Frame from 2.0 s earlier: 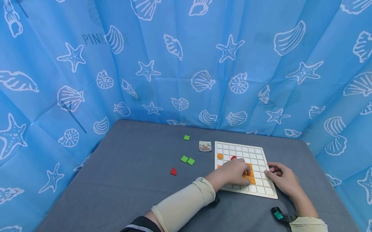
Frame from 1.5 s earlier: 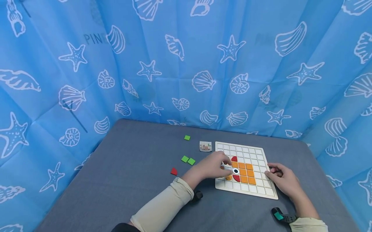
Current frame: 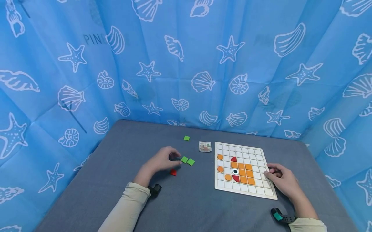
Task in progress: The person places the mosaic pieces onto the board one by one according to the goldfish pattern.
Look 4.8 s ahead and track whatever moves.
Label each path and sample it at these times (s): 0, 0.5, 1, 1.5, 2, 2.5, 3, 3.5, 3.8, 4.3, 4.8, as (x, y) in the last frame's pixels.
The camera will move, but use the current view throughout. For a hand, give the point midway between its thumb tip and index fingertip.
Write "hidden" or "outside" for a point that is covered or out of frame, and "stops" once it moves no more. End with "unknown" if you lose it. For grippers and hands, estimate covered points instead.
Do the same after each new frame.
red quarter-circle mosaic piece: (173, 173) (174, 172) (175, 170) (177, 171) (187, 169) (214, 169) (240, 172) (257, 179) (259, 180) stops
left hand: (185, 160) (180, 170) (181, 173) (182, 174) (194, 172) (222, 171) (248, 175) (264, 182) stops

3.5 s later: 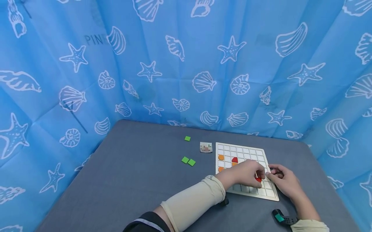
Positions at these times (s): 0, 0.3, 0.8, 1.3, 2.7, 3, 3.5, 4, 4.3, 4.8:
green square mosaic piece: (185, 160) (185, 160) (185, 160) (185, 160) (185, 160) (185, 160) (185, 160) (185, 160) (186, 157) (190, 153)
left hand: (265, 183) (266, 183) (265, 185) (264, 185) (205, 153) (191, 156) (189, 160) (189, 161) (189, 159) (193, 155)

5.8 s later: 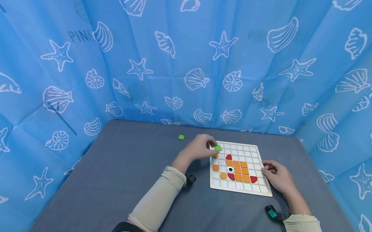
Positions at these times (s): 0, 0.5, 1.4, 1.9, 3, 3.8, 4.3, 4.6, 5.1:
green square mosaic piece: (218, 148) (231, 148) (249, 153) (250, 160) stops
left hand: (222, 150) (235, 149) (252, 154) (254, 161) (252, 160) (253, 159) (254, 162) (252, 160) (226, 158)

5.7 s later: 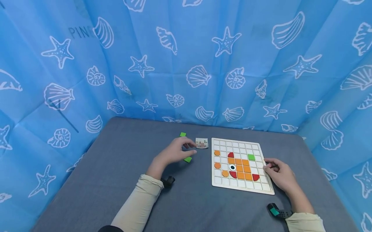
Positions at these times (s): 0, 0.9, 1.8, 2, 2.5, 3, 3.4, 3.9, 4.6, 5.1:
green square mosaic piece: (188, 159) (188, 159) (188, 159) (188, 159) (195, 153) (213, 148) (228, 145) (245, 134) (257, 156) (256, 158)
left hand: (200, 150) (191, 156) (191, 161) (192, 160) (198, 154) (216, 149) (232, 146) (249, 136) (260, 157) (256, 160)

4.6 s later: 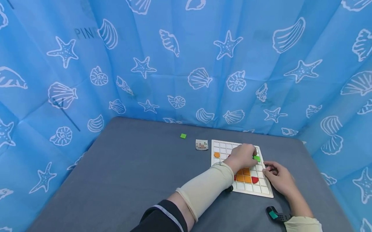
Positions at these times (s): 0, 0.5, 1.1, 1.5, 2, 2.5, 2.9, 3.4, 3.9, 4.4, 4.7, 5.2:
green square mosaic piece: (183, 135) (183, 135) (183, 135) (183, 135) (183, 135) (183, 135) (183, 135) (183, 135) (183, 136) (183, 136) (183, 136) (192, 135)
left hand: (260, 160) (255, 163) (257, 163) (257, 163) (260, 163) (250, 152) (215, 137) (190, 137) (187, 137) (187, 137) (187, 137) (196, 136)

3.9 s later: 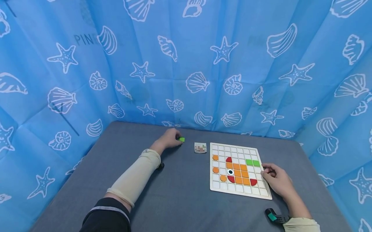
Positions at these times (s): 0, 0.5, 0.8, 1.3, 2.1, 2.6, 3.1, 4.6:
green square mosaic piece: (182, 139) (182, 139) (182, 139) (190, 138) (233, 147) (242, 154) (242, 156) (248, 156)
left hand: (186, 140) (186, 140) (186, 141) (194, 139) (237, 148) (246, 156) (245, 157) (248, 159)

